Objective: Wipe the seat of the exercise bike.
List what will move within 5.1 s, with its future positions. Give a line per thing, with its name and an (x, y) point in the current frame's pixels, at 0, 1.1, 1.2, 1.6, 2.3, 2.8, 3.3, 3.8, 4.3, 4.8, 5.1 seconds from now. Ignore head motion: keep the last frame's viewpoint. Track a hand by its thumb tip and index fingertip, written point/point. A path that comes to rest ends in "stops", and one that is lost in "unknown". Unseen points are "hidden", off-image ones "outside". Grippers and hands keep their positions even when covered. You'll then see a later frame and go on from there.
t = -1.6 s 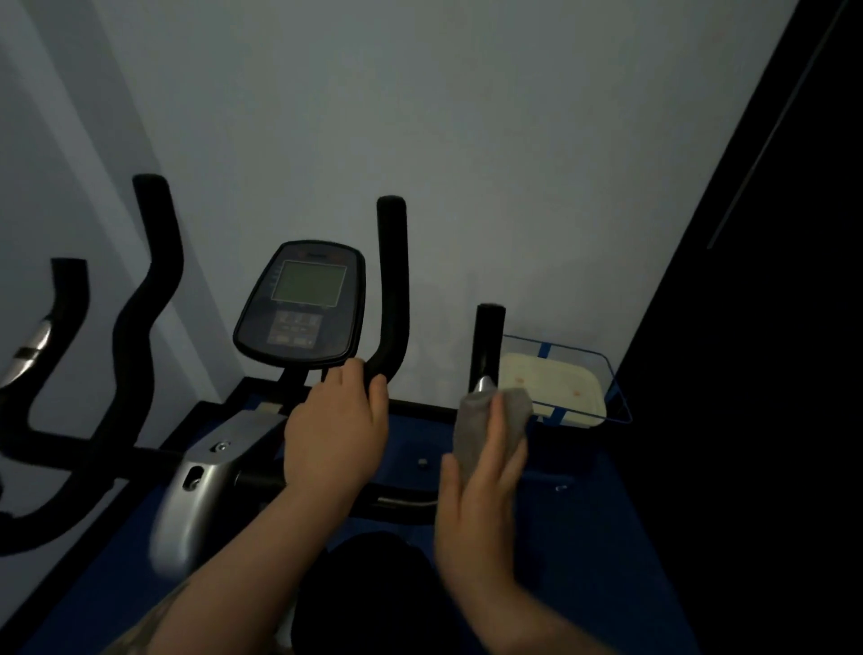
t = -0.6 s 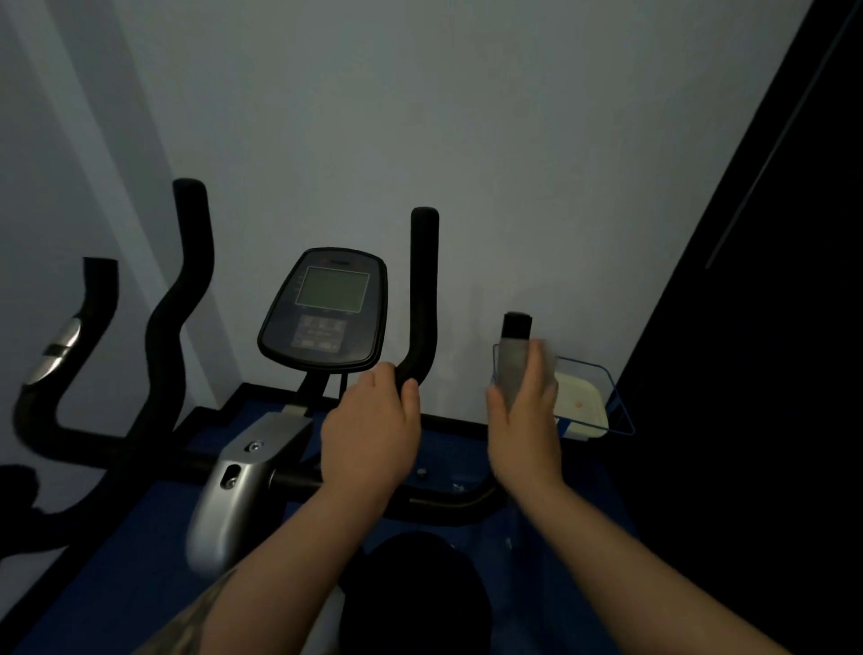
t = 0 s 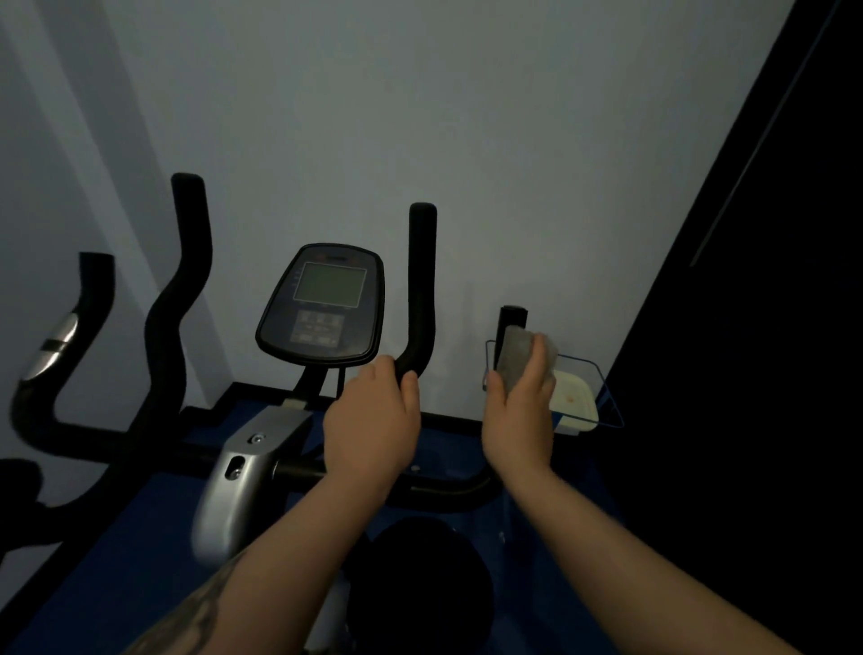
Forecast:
gray cleaning cloth: (523, 354) (524, 327) (524, 322) (501, 299) (525, 383) (517, 343) (519, 359) (517, 344) (518, 340) (449, 469) (403, 476)
left hand: (408, 368)/(395, 381) (407, 370)/(393, 379) (407, 369)/(394, 379) (407, 369)/(395, 381) (408, 370)/(395, 382) (408, 370)/(393, 381) (409, 371)/(394, 382) (409, 372)/(393, 381) (408, 371)/(390, 381) (383, 397)/(376, 367) (344, 417)/(356, 400)
right hand: (498, 369)/(542, 331) (504, 330)/(534, 301) (501, 333)/(533, 297) (502, 286)/(490, 291) (527, 333)/(483, 355) (527, 298)/(479, 320) (509, 335)/(492, 339) (502, 318)/(498, 325) (500, 313)/(503, 317) (454, 449)/(446, 454) (388, 454)/(387, 461)

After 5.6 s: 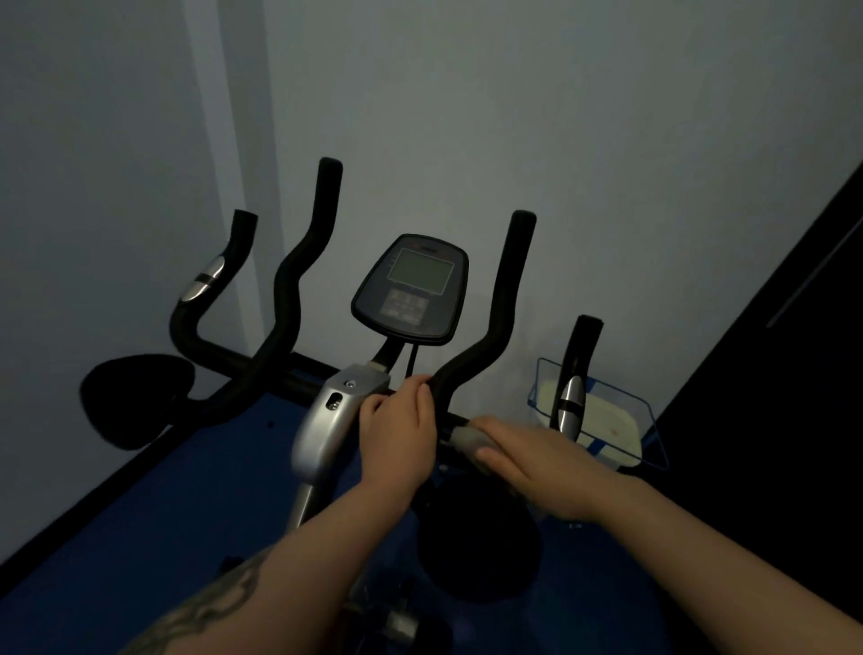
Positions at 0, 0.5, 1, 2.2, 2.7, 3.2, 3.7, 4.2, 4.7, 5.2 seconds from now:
gray cleaning cloth: (473, 444) (506, 443) (498, 451) (488, 449) (497, 447) (403, 425) (405, 449) (378, 441) stops
left hand: (420, 384)/(432, 376) (420, 382)/(432, 381) (418, 385)/(431, 386) (416, 384)/(428, 380) (415, 374)/(418, 378) (326, 362)/(342, 363) (328, 363)/(342, 369) stops
right hand: (474, 452)/(463, 436) (509, 442)/(509, 436) (497, 435)/(497, 433) (481, 434)/(471, 435) (471, 408)/(465, 404) (401, 407)/(380, 374) (389, 442)/(368, 386) (360, 442)/(389, 380) (356, 436)/(373, 394) (367, 443)/(380, 385)

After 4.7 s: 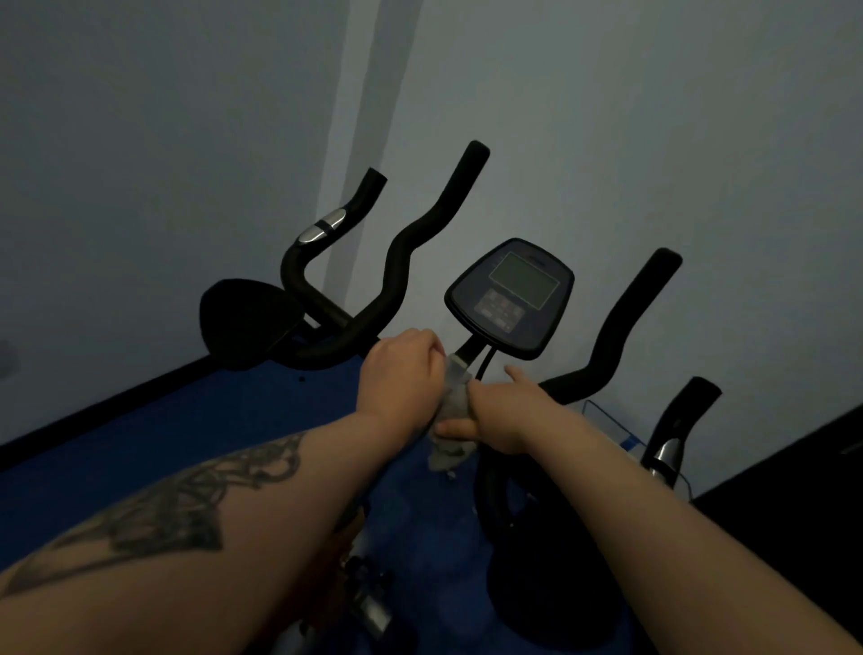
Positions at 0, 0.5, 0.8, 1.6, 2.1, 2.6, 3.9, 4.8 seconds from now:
gray cleaning cloth: (452, 429) (450, 430) (452, 419) (449, 413) (453, 424) (451, 424) (490, 421) (553, 470)
left hand: (427, 346)/(434, 357) (428, 346)/(435, 358) (441, 357)/(446, 365) (439, 357)/(443, 367) (440, 357)/(443, 368) (438, 356)/(443, 367) (441, 357)/(446, 367) (521, 389)/(520, 409)
right hand: (434, 425)/(452, 388) (440, 436)/(461, 381) (432, 431)/(459, 394) (430, 434)/(465, 381) (433, 431)/(474, 414) (433, 430)/(470, 408) (504, 428)/(476, 389) (539, 480)/(542, 473)

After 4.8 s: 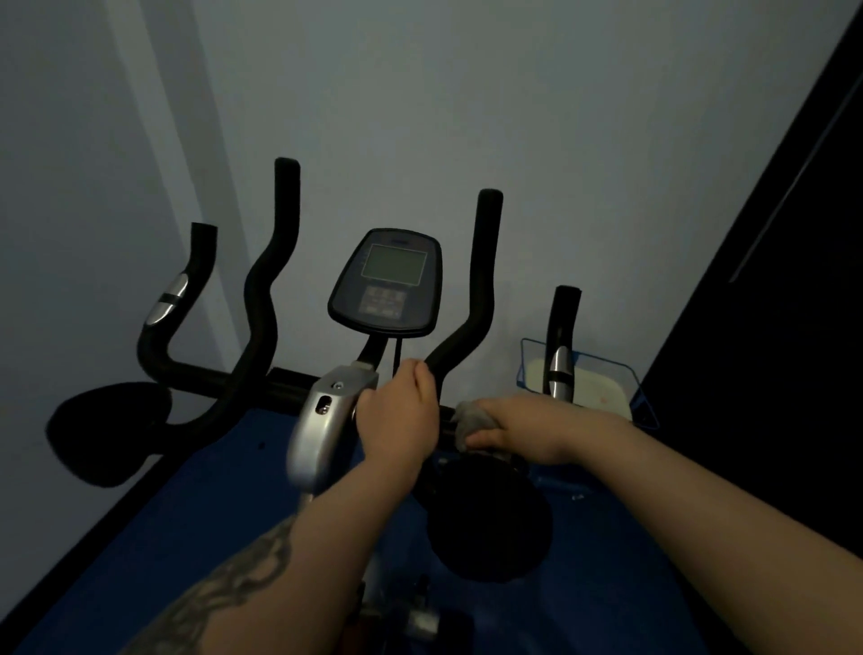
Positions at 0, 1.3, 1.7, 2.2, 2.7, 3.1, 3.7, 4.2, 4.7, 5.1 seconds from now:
gray cleaning cloth: (475, 424) (456, 428) (453, 431) (450, 428) (470, 432) (476, 437) (501, 447) (537, 400) (461, 332) (487, 310)
left hand: (414, 368)/(421, 386) (395, 385)/(411, 369) (397, 385)/(414, 374) (397, 386)/(420, 378) (398, 386)/(418, 379) (399, 385)/(415, 379) (419, 347)/(428, 351) (417, 348)/(429, 370) (417, 350)/(421, 374) (421, 360)/(421, 360)
right hand: (463, 439)/(469, 431) (449, 453)/(424, 412) (438, 452)/(434, 436) (437, 456)/(429, 425) (453, 443)/(444, 433) (470, 449)/(456, 414) (492, 453)/(478, 417) (537, 395)/(526, 363) (455, 335)/(453, 306) (477, 319)/(477, 283)

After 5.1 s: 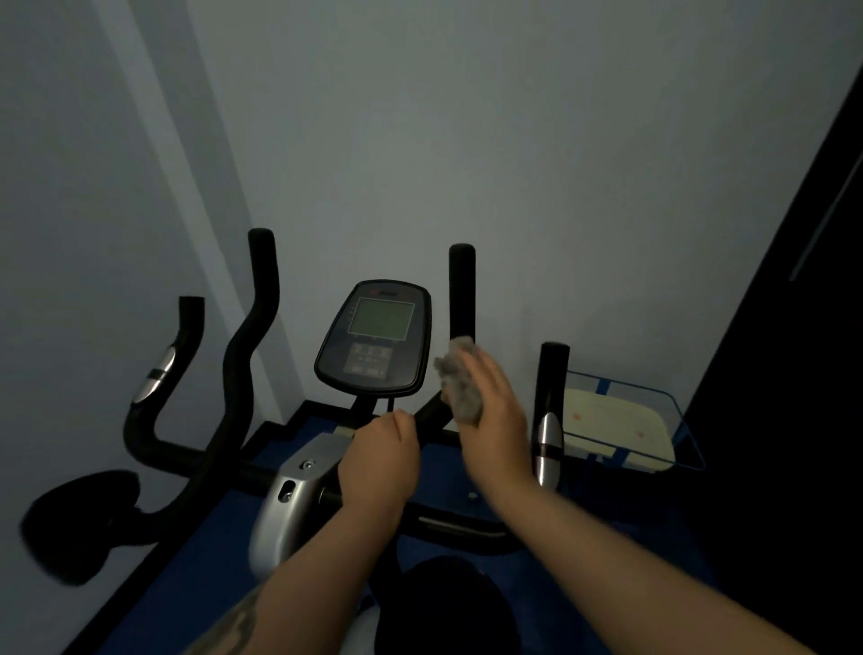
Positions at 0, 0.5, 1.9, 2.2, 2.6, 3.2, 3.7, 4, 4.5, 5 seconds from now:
gray cleaning cloth: (458, 380) (481, 383) (477, 271) (468, 319) (470, 328) (455, 331) (460, 344) (440, 417) (436, 504) (428, 518)
left hand: (397, 431)/(399, 429) (399, 428)/(403, 425) (399, 429)/(403, 424) (399, 431)/(401, 425) (399, 433)/(401, 428) (399, 429)/(403, 427) (389, 418)/(394, 439) (378, 416)/(389, 444) (372, 449)/(384, 476) (372, 449)/(384, 474)
right hand: (449, 389)/(445, 351) (467, 378)/(477, 361) (472, 276)/(478, 251) (466, 320)/(474, 298) (466, 329)/(478, 306) (443, 330)/(449, 309) (457, 358)/(453, 315) (442, 430)/(413, 408) (413, 534)/(398, 502) (413, 500)/(423, 515)

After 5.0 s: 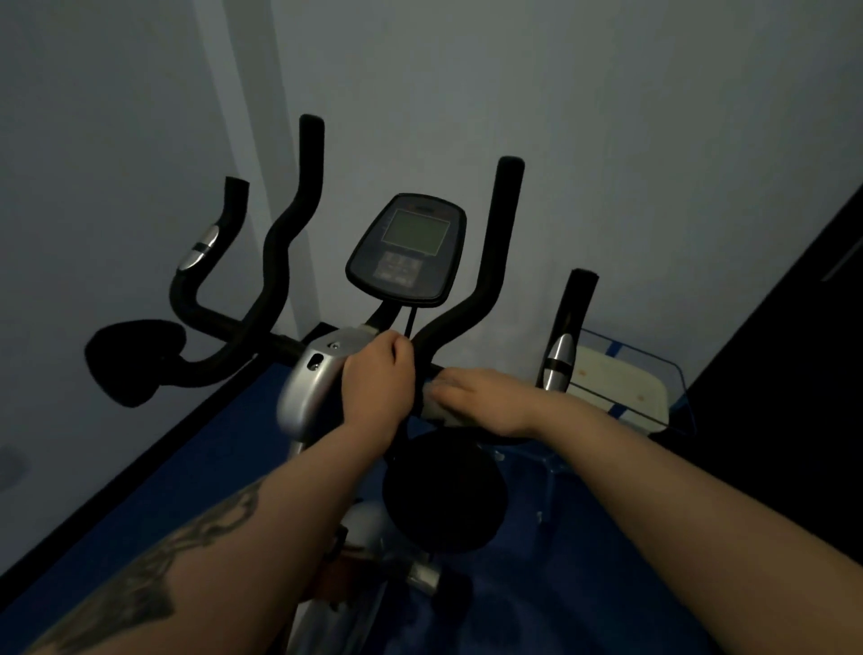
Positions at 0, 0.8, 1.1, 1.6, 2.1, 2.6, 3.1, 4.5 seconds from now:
gray cleaning cloth: (438, 405) (436, 401) (490, 405) (580, 310) (592, 276) (586, 297) (564, 323) (555, 374)
left hand: (396, 339)/(403, 364) (397, 337)/(405, 361) (440, 341)/(432, 308) (437, 340)/(437, 304) (436, 339)/(436, 306) (437, 338)/(436, 309) (436, 339)/(435, 310) (434, 336)/(427, 335)
right hand: (428, 387)/(434, 403) (426, 398)/(423, 399) (491, 416)/(474, 392) (558, 315)/(607, 277) (585, 265)/(600, 256) (558, 290)/(594, 284) (574, 306)/(581, 305) (532, 375)/(554, 342)

